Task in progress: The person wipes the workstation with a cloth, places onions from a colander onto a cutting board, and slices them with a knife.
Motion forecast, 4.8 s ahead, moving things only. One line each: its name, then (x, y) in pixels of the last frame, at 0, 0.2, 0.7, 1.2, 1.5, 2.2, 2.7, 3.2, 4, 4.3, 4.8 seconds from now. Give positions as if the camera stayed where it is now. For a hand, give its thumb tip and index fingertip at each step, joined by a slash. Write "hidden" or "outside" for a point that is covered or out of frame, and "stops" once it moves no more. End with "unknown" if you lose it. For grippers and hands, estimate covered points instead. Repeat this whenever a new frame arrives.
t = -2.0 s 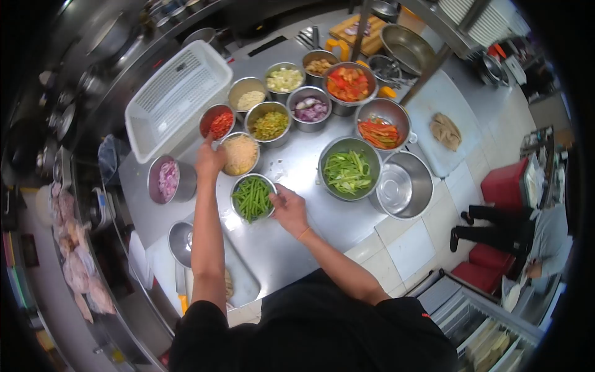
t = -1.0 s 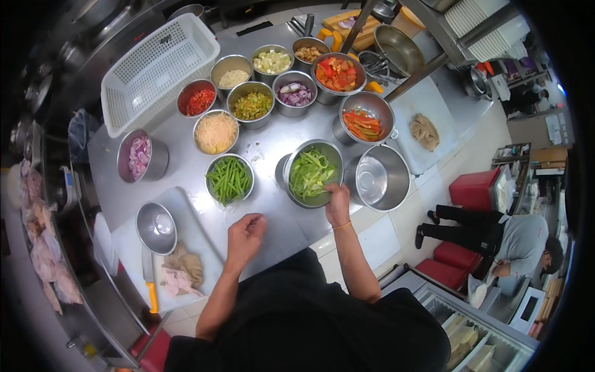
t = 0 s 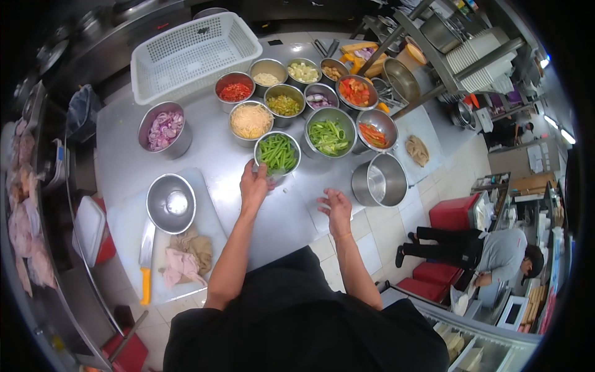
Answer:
steel container of green beans: (277, 154) (286, 141) stops
bunched pink and brown cloths: (188, 258) (188, 258) (188, 258) (188, 258) (188, 258) (187, 253) (248, 198) (307, 243) (393, 205) (426, 163) (413, 128)
small brown cloth: (416, 151) (416, 151) (416, 151) (416, 151) (416, 151) (416, 151) (416, 151) (416, 151) (414, 144) (435, 161) (457, 153)
left hand: (261, 163)/(252, 160) (242, 129)/(215, 129) (230, 97)/(215, 95) (225, 92)/(213, 91) (227, 96)/(212, 92) (193, 259)/(169, 261) (260, 211)/(243, 196) (307, 247)/(303, 230) (405, 211)/(388, 192) (435, 161)/(423, 153) (419, 138)/(421, 124)
right hand: (330, 190)/(324, 191) (330, 199)/(324, 202) (306, 216)/(300, 202) (267, 194)/(265, 175) (269, 189)/(267, 176) (260, 207)/(257, 196) (286, 202)/(284, 196) (331, 217)/(330, 216) (409, 150)/(412, 141) (433, 165)/(435, 160) (458, 154)/(455, 153)

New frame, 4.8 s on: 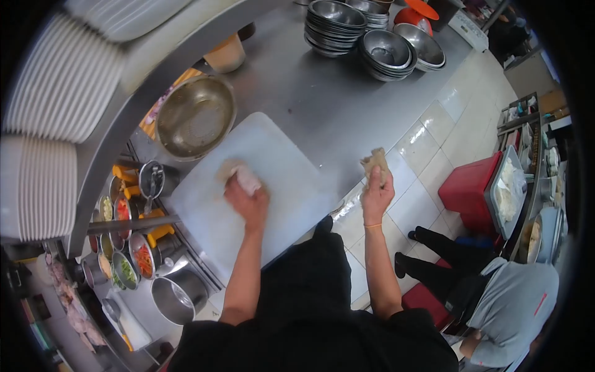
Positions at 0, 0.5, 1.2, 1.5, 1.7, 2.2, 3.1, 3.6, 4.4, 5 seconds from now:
bunched pink and brown cloths: (240, 177) (283, 92) (333, 128) (329, 138) stops
small brown cloth: (375, 165) (398, 134) (350, 121) (350, 121) hidden hidden hidden hidden hidden hidden
wide steel mixing bowl: (336, 14) (336, 14) (331, 32) (340, 20) (341, 15) (133, 310) (105, 285) (105, 279) stops
colander of peeled red onions: hidden hidden hidden hidden hidden hidden hidden hidden (162, 300) (160, 266)
left hand: (255, 190)/(237, 172) (291, 110)/(282, 98) (351, 139)/(334, 124) (310, 244)/(300, 231) (250, 309)/(247, 301) (195, 360)/(194, 358) (232, 363)/(236, 362) (247, 358)/(252, 357) (262, 351)/(260, 350) (266, 363)/(273, 365)
right hand: (377, 169)/(375, 163) (400, 135)/(398, 131) (328, 24)/(329, 12) (339, 19)/(340, 11) (337, 6)/outside (150, 336)/(142, 329) (115, 294)/(111, 290) (183, 347)/(179, 348) (198, 312)/(197, 309) (172, 265)/(171, 259)

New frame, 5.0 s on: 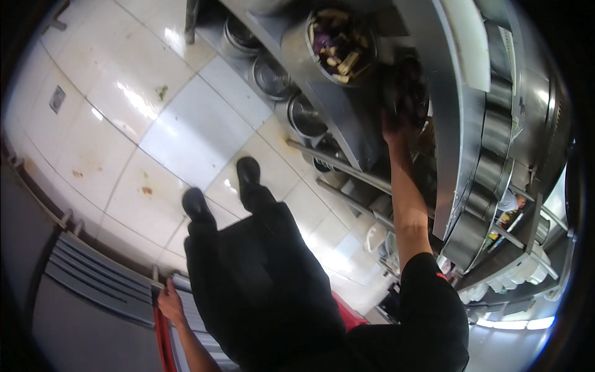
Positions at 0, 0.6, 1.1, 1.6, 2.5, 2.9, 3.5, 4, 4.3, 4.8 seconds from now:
wide steel mixing bowl: (499, 50) (499, 50) (499, 50) (499, 50) (499, 50) (491, 26) hidden hidden hidden hidden
colander of peeled red onions: (407, 93) (344, 144) (329, 274) (499, 210) (508, 162) stops
left hand: (168, 281)/(167, 289) (207, 236)/(202, 232) (234, 309)/(260, 261) (540, 177)/(483, 162) unknown
right hand: (395, 109)/(394, 103) (354, 153)/(355, 148) (313, 289)/(309, 270) (441, 265)/(442, 254) (543, 152)/(540, 153) (493, 49)/(485, 53) unknown

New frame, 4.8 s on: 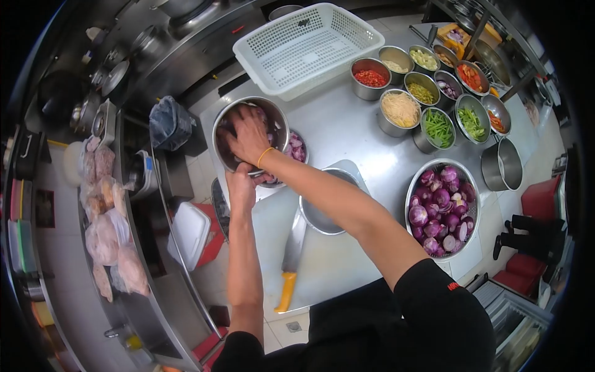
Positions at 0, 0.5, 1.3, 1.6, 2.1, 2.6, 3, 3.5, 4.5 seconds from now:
wide steel mixing bowl: (289, 153) (289, 153) (289, 153) (289, 153) (276, 155) (387, 23) (410, 24) (410, 35) (411, 35)
straight-sided steel pot: (250, 136) (251, 142) (257, 137) (222, 133) (204, 167) (226, 191) (231, 198) (283, 137) (330, 129)
sliced red onions: (295, 147) (295, 147) (295, 147) (295, 147) (276, 155) (387, 23) (410, 24) (410, 35) (411, 35)
left hand: (247, 162)/(256, 154) (245, 171)/(226, 149) (252, 163)/(213, 143) (230, 163)/(190, 152) (216, 190)/(218, 182) (230, 223)/(231, 212) (233, 234)/(236, 224) (274, 165)/(279, 165) (295, 284)/(275, 275)
right hand: (226, 132)/(230, 115) (239, 164)/(242, 156) (247, 159)/(236, 139) (275, 140)/(269, 124) (304, 149)/(310, 157) (411, 36)/(411, 39) (423, 33)/(421, 34) (422, 41)/(420, 41) (351, 212)/(352, 215)

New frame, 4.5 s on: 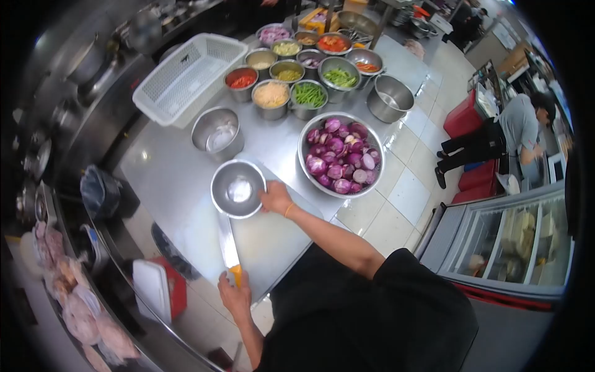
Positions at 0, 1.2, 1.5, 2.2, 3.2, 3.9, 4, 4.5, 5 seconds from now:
bunched pink and brown cloths: (415, 47) (415, 47) (415, 47) (405, 37) (417, 37) (442, 54) (442, 54) hidden hidden
small empty steel bowl: (238, 189) (413, 126) (430, 77) (430, 19) hidden hidden hidden hidden hidden
large stained metal basin: (357, 23) (357, 23) (357, 23) (357, 23) (414, 50) (385, 262) (393, 311) (426, 303) outside
left hand: (242, 272)/(223, 273) (415, 133)/(406, 122) (424, 82)/(419, 77) (426, 23)/(424, 23) (421, 59)/(417, 56) (420, 270)/(414, 278) (421, 298)/(420, 305) (437, 308)/(441, 310) outside
right hand: (259, 191)/(263, 194) (417, 65)/(416, 60) (427, 68)/(431, 65) (409, 38)/(407, 35) (415, 36)/(415, 32) (424, 291)/(413, 297) (434, 306)/(430, 311) (186, 282)/(168, 258) (194, 254)/(175, 223)

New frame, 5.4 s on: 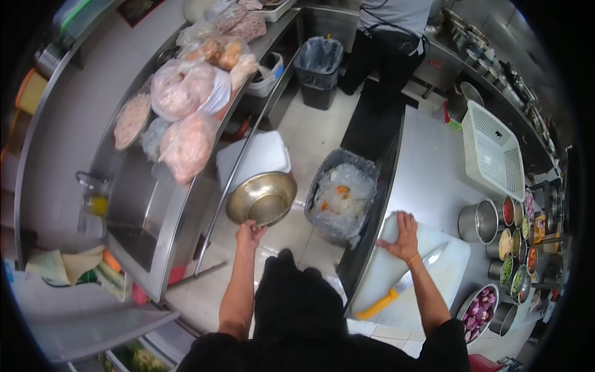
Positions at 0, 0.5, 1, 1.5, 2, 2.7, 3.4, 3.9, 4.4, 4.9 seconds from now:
large stained metal basin: (262, 198) (267, 97) hidden hidden hidden hidden hidden hidden hidden hidden
knife with yellow handle: (400, 286) (400, 286) (400, 286) (400, 286) (404, 279) (406, 274) (418, 298) (419, 293) (421, 279) (418, 298)
peeled red onion: hidden hidden hidden hidden hidden (431, 289) (430, 290) (432, 287) (435, 283) (441, 274)
left hand: (254, 220)/(254, 220) (262, 109)/(261, 108) (260, 87)/(262, 86) (326, 208)/(325, 209) (383, 309)/(394, 287) (386, 286)/(368, 299) (399, 316)/(376, 323) (400, 310)/(380, 315) (406, 290)/(385, 302) (403, 306)/(378, 312)
right hand: (378, 243)/(399, 212) (375, 249)/(404, 213) (378, 253)/(406, 220) (371, 234)/(399, 212) (463, 306)/(476, 298) (425, 297)/(441, 289) (430, 298)/(439, 293) (432, 295)/(443, 290) (435, 289)/(444, 287) (474, 331)/(480, 331)

